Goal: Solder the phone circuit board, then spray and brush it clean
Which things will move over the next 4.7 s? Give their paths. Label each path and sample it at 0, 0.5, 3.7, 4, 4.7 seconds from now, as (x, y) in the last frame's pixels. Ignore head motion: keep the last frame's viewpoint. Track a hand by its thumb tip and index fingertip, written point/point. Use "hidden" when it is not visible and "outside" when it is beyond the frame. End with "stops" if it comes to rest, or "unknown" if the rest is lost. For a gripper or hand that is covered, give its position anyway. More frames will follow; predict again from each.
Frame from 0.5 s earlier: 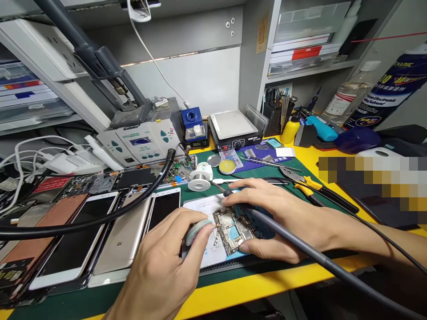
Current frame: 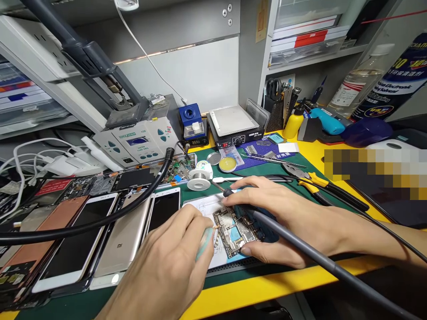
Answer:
gray soldering iron: (284, 233) (285, 235) (289, 223) stops
phone circuit board: (236, 230) (236, 230) (226, 232) stops
small teal and purple desoldering wick spool: (204, 244) (202, 248) (195, 254) stops
left hand: (206, 229)/(214, 235) (208, 231)/(219, 236) (195, 241)/(210, 236) stops
right hand: (250, 249)/(225, 203) (251, 247)/(225, 208) (250, 230)/(248, 233) (249, 231)/(251, 235) (257, 236)/(253, 240)

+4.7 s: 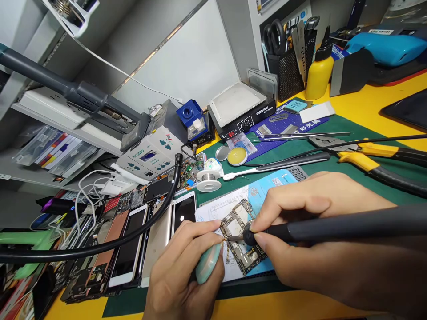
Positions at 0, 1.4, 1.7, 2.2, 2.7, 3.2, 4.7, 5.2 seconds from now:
gray soldering iron: (320, 229) (321, 239) (322, 240) (323, 246) (324, 249) (324, 247) (326, 252) (327, 245)
right hand: (279, 245)/(269, 255) (271, 242)/(267, 255) (276, 245)/(266, 260) (274, 245)/(258, 260) (278, 244)/(256, 257) (274, 241)/(259, 258) (273, 250)/(256, 263) unknown

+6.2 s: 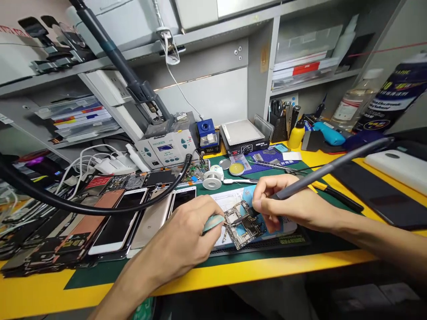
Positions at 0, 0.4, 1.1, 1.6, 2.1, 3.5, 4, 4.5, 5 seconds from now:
gray soldering iron: (300, 185) (300, 180) (299, 181) (300, 180) (286, 179) (285, 180) (287, 177) (296, 169) (318, 155)
phone circuit board: (242, 224) (242, 224) (242, 224) (242, 224) (242, 224) (242, 224) (242, 224) (241, 224) (245, 210)
small teal and purple desoldering wick spool: (213, 223) (218, 226) (214, 224) (203, 222) (184, 219) (172, 220) (182, 218) stops
left hand: (218, 220)/(225, 224) (220, 223)/(226, 222) (218, 220)/(224, 226) (215, 217)/(219, 221) (199, 210)/(202, 214) (183, 205)/(183, 212) (169, 200)/(172, 201) (233, 246)/(232, 200) (255, 218)/(237, 185)
right hand: (254, 216)/(261, 210) (255, 209)/(265, 206) (257, 211)/(265, 208) (259, 209)/(266, 207) (252, 187)/(262, 196) (254, 183)/(265, 195) (254, 184)/(266, 195) (266, 179)/(269, 181) (279, 160)/(281, 163)

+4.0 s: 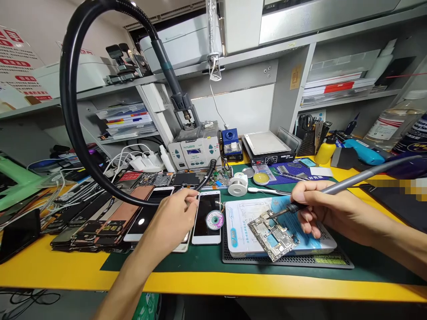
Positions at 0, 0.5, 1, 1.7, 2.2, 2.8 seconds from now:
gray soldering iron: (330, 190) (340, 183) (365, 171) (334, 194) (328, 193) (330, 195)
phone circuit board: (272, 235) (272, 233) (275, 220) (270, 216) stops
left hand: (201, 199)/(201, 201) (267, 254)/(265, 207) (289, 229)/(266, 194) (256, 223)/(264, 200) (254, 222)/(261, 201) (253, 223)/(260, 202)
right hand: (293, 193)/(303, 206) (304, 190)/(306, 192) (319, 173)/(320, 176) (297, 212)/(303, 214) (292, 211)/(300, 215) (293, 215)/(302, 216)

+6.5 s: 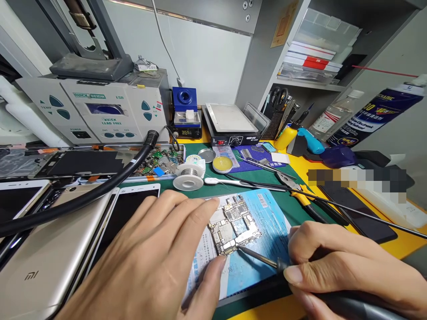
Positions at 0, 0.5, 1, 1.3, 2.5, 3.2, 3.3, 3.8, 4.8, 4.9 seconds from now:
gray soldering iron: hidden (347, 259) (339, 246) (340, 244) (343, 239) (343, 233) (344, 232) (340, 214) (319, 167) (314, 162)
small teal and purple desoldering wick spool: hidden hidden hidden hidden hidden hidden hidden hidden (141, 244) (130, 243)

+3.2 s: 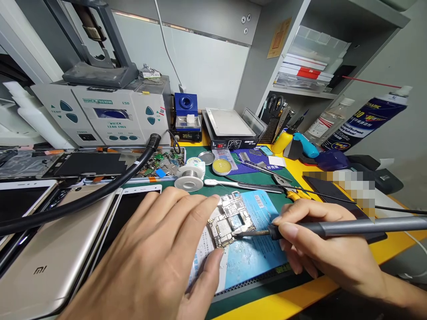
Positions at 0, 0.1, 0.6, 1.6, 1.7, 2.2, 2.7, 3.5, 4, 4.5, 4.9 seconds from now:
gray soldering iron: (330, 229) (331, 228) (327, 212) (310, 169) (306, 165) (331, 172) (333, 213) (330, 266) (332, 262) (326, 275) (324, 280)
small teal and purple desoldering wick spool: hidden hidden hidden (144, 240) (134, 239) (219, 249) (211, 253) (212, 248) (211, 249) (211, 252) (212, 252)
left hand: (212, 235)/(221, 207) (212, 237)/(220, 206) (212, 239)/(220, 205) (144, 247)/(151, 231) (132, 247)/(144, 233) (201, 260)/(236, 255) (194, 253)/(222, 251) (205, 252)/(219, 251) (199, 251)/(219, 253) (198, 249)/(221, 250) (208, 251)/(222, 251)
right hand: (271, 220)/(281, 236) (270, 220)/(280, 236) (282, 209)/(288, 226) (267, 164)/(265, 174) (266, 156)/(259, 164) (284, 179)/(286, 187) (282, 233)/(279, 225) (281, 254)/(282, 265) (281, 249)/(277, 254) (278, 250)/(273, 259) (281, 256)/(274, 264)

